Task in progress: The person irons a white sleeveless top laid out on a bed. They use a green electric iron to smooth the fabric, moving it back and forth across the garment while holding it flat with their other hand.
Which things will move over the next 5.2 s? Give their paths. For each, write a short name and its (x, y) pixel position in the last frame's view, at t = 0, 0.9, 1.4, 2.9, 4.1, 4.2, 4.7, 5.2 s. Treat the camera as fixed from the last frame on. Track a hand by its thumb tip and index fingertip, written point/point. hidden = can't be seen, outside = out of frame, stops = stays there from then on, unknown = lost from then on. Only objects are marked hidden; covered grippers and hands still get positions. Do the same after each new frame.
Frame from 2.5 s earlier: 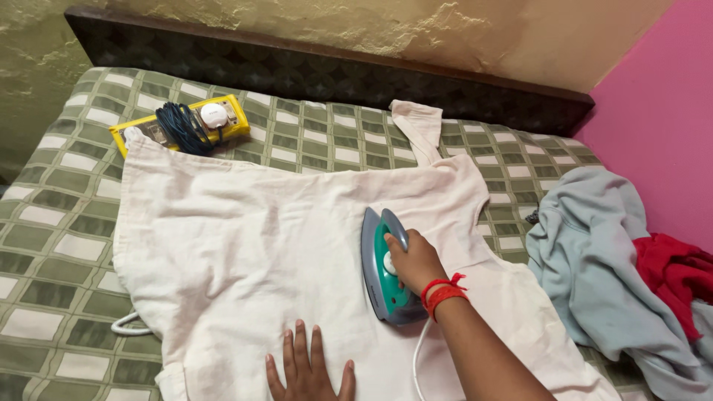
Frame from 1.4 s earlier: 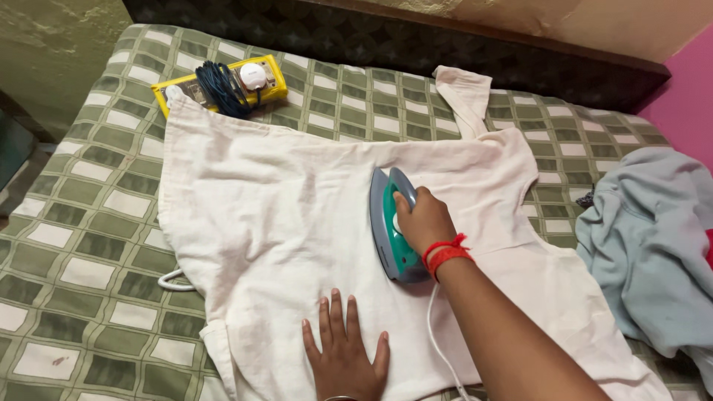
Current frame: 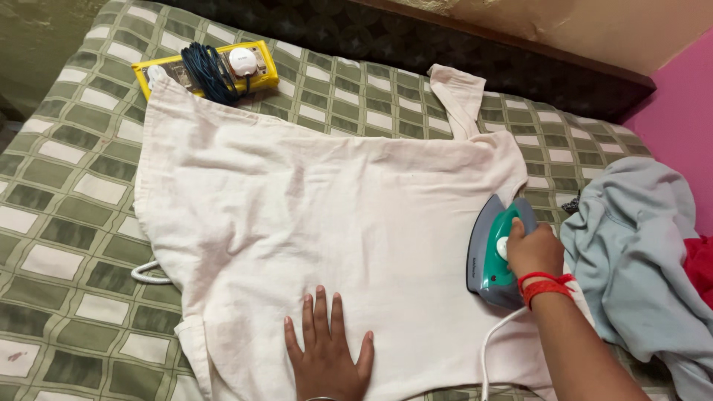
green and grey electric iron: (499, 252) (504, 313) (509, 274) (512, 296) (518, 263) (522, 273) (525, 306) (505, 240)
right hand: (515, 219)/(528, 237) (520, 279)/(531, 296) (525, 240)/(537, 260) (540, 265)/(534, 280) (529, 228)/(533, 246) (532, 238)/(536, 258) (530, 280)/(542, 298) (513, 204)/(515, 224)

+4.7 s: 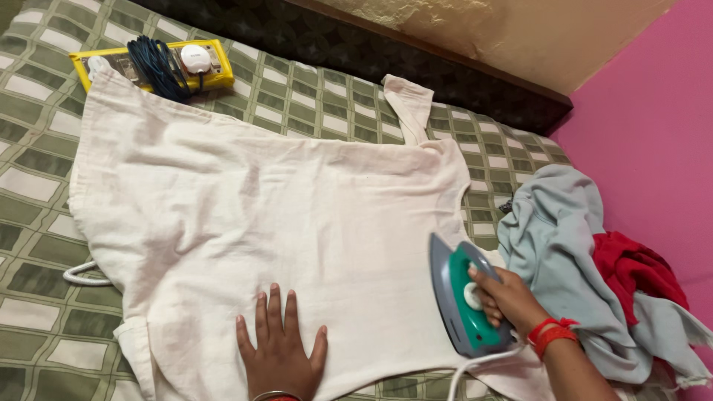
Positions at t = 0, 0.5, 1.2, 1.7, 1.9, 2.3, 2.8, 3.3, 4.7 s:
green and grey electric iron: (468, 296) (452, 238) (454, 274) (459, 258) (451, 266) (462, 243) (455, 278) (442, 355) (362, 296)
right hand: (472, 272)/(482, 288) (459, 205)/(461, 223) (460, 243)/(461, 258) (461, 232)/(472, 244) (451, 244)/(464, 255) (470, 211)/(472, 226) (462, 248)/(465, 261) (439, 335)/(453, 347) (358, 268)/(365, 282)

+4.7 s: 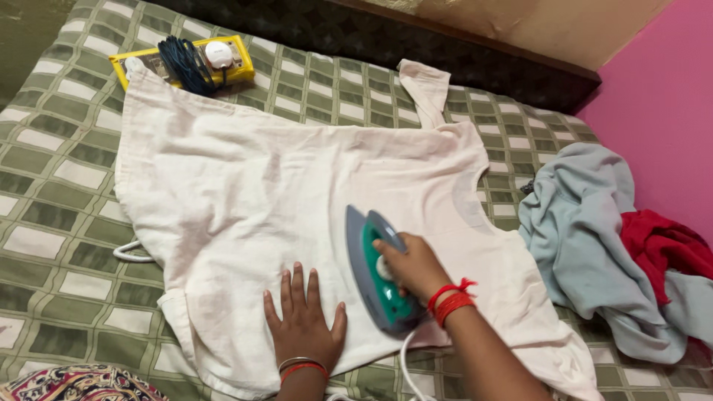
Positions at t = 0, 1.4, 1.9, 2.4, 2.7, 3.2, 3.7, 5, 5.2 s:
green and grey electric iron: (381, 270) (475, 279) (475, 278) (434, 267) (413, 215) (441, 228) (451, 272) (474, 299) (470, 324)
right hand: (376, 243)/(383, 257) (486, 245)/(488, 265) (473, 253)/(484, 266) (431, 248)/(441, 261) (410, 187)/(418, 202) (442, 200)/(450, 215) (455, 243)/(458, 262) (475, 270)/(479, 283) (469, 303)/(478, 312)

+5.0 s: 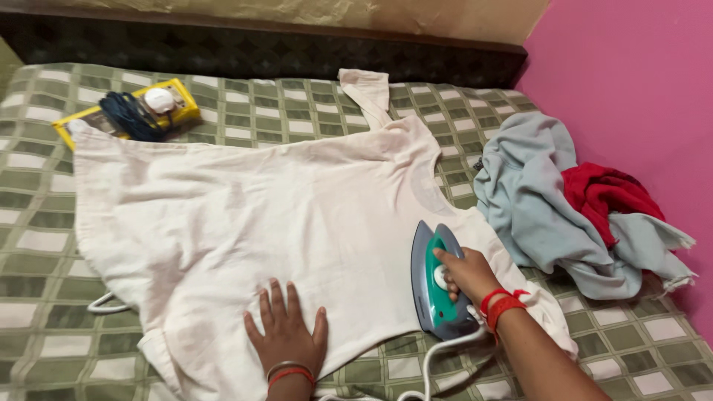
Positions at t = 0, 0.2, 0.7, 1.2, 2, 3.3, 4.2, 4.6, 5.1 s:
green and grey electric iron: (440, 280) (439, 303) (370, 321) (327, 281) (294, 298) (274, 235) (260, 262) (246, 233) (267, 272)
left hand: (321, 310)/(286, 282) (322, 324)/(288, 280) (290, 382)/(227, 307) (288, 385)/(231, 300) (264, 322)/(249, 305) (248, 322)/(239, 250) (240, 279)/(229, 257) (247, 282)/(226, 255) (247, 306)/(215, 255)
right hand: (435, 253)/(442, 264) (433, 284)/(444, 291) (365, 305)/(371, 304) (319, 256)/(331, 263) (278, 275)/(291, 280) (260, 209)/(272, 217) (245, 237)/(264, 246) (234, 209)/(252, 219) (256, 243)/(275, 252)

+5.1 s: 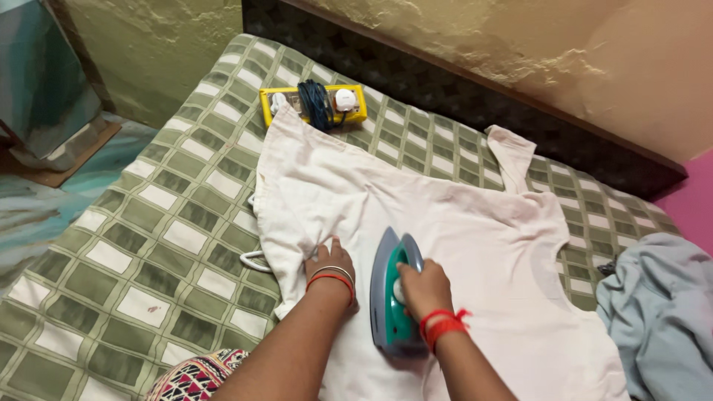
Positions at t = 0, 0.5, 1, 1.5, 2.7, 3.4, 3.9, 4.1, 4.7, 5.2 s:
green and grey electric iron: (398, 292) (406, 274) (407, 242) (430, 307) (447, 281) (457, 386) (443, 349) (438, 339) (459, 355) (476, 318)
left hand: (354, 310)/(339, 250) (352, 313)/(352, 241) (359, 325)/(356, 246) (358, 322)/(350, 245) (355, 321)/(349, 243) (347, 306)/(344, 249) (350, 314)/(343, 248) (351, 316)/(343, 249) (381, 362)/(381, 284) (377, 370)/(381, 288)
right hand: (401, 262)/(408, 276) (408, 247)/(417, 261) (408, 216)/(416, 227) (432, 280)/(438, 293) (449, 264)/(450, 269) (473, 392)/(483, 391) (454, 335)/(458, 343) (447, 320)/(450, 330) (478, 316)/(477, 331) (493, 286)/(489, 301)

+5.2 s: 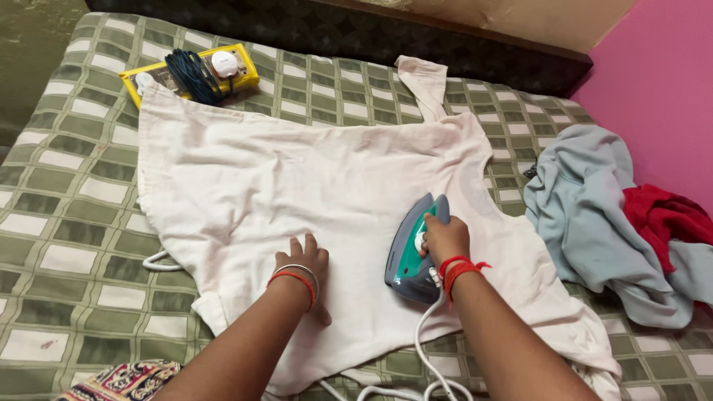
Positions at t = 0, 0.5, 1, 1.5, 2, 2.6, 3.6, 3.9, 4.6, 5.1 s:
green and grey electric iron: (418, 248) (422, 247) (440, 290) (476, 259) (471, 269) (473, 249) (461, 242) (442, 280) (435, 231) (436, 224)
left hand: (328, 329)/(319, 249) (326, 325)/(319, 248) (324, 322)/(314, 242) (322, 321)/(317, 236) (314, 323)/(302, 243) (321, 330)/(284, 238) (324, 332)/(280, 236) (321, 336)/(281, 239) (333, 329)/(276, 241) (332, 330)/(273, 239)
right hand: (426, 213)/(426, 228) (434, 213)/(433, 227) (469, 259)/(457, 273) (485, 226)/(487, 238) (469, 239)/(482, 248) (475, 220)/(487, 229) (461, 209)/(467, 226) (440, 254)/(445, 261) (438, 205)/(448, 210) (434, 190)/(439, 211)

